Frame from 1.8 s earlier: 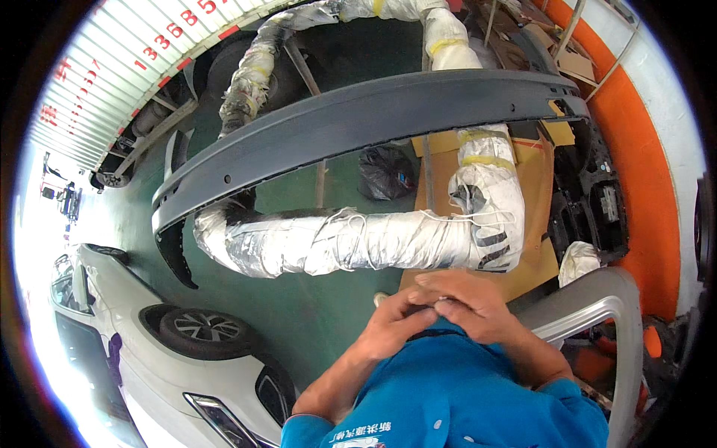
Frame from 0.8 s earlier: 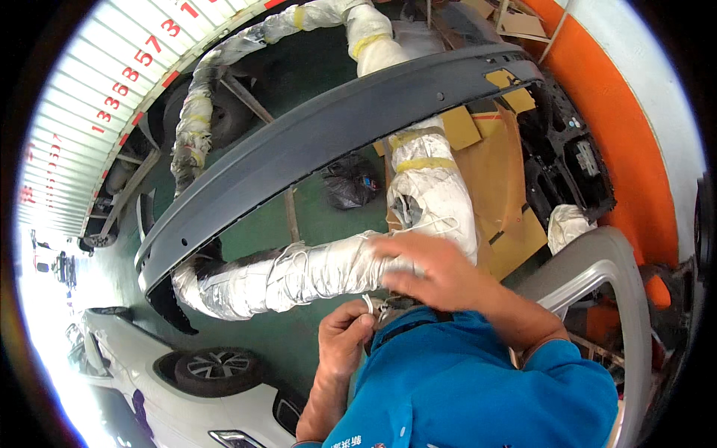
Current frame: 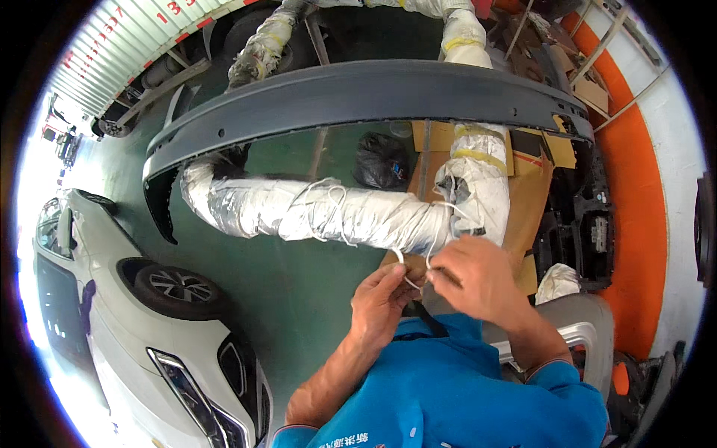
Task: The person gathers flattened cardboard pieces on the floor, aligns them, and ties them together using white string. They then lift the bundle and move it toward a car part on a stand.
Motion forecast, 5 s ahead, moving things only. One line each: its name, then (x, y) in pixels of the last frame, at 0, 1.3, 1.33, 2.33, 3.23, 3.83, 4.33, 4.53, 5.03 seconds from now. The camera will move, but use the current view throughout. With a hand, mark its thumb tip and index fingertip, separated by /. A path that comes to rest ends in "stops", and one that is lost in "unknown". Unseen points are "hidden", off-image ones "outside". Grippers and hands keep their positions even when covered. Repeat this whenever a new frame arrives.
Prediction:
white string: (403, 267) (388, 315) (388, 315) (387, 314) (373, 308) (375, 309) (373, 305) stops
white string: (435, 237) (388, 290) (388, 290) hidden hidden hidden hidden hidden hidden
left hand: (394, 267)/(409, 267) (383, 314)/(390, 312) (383, 314)/(389, 312) (381, 307)/(389, 286) (369, 304)/(371, 306) (368, 310)/(372, 303) stops
right hand: (435, 273)/(443, 270) (393, 302)/(387, 296) (393, 302)/(387, 296) (381, 297)/(378, 294) (392, 312)/(388, 300) (385, 301)/(381, 307) (380, 301)/(375, 313) (383, 292)/(372, 307) (380, 310)/(376, 313)

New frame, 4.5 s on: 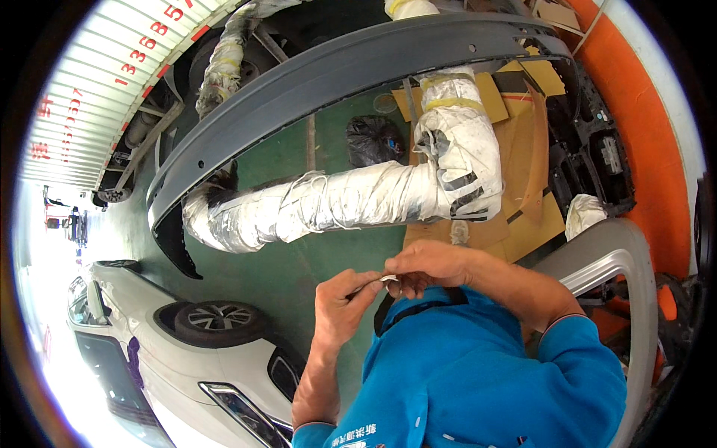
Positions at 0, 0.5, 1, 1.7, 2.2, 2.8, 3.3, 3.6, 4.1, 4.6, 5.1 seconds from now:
white string: (385, 279) (382, 282) (374, 283) (371, 277) (375, 278) (370, 277) (369, 279) (368, 274) (374, 282) (379, 284) (381, 286)
left hand: (378, 285)/(380, 275) (377, 283)/(379, 276) (370, 281)/(374, 276) (376, 290)/(383, 292) (378, 294)/(384, 298) (357, 283)/(363, 285) (368, 290)/(377, 295) (378, 284)/(387, 290) (372, 287)/(380, 293) stops
right hand: (390, 266)/(385, 284) (392, 285)/(391, 289) (385, 275)/(381, 282) (386, 281)/(375, 272) (384, 280)/(385, 275) (393, 279)/(389, 287) (381, 280)/(375, 271) (378, 279)/(376, 274) (383, 279)/(391, 272) (387, 285)/(399, 273) (392, 287)/(402, 274)

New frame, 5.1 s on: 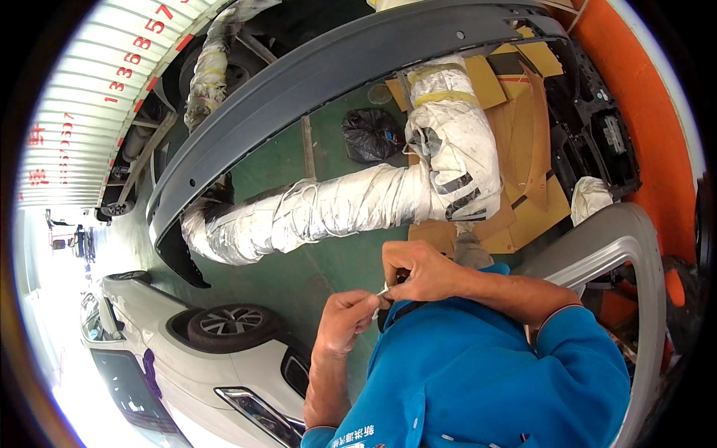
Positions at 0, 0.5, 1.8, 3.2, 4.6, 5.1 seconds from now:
white string: (380, 293) (385, 302) (371, 305) (360, 315) (374, 269) (370, 278)
left hand: (373, 298)/(383, 303) (373, 307)/(386, 313) (346, 310)/(361, 323) (314, 297)/(323, 320) (371, 284)/(374, 277) (353, 287)/(356, 280)
right hand: (391, 294)/(400, 281) (394, 308)/(404, 294) (398, 297)/(394, 293) (378, 320)/(385, 315) (385, 285)/(377, 273) (393, 276)/(387, 274)

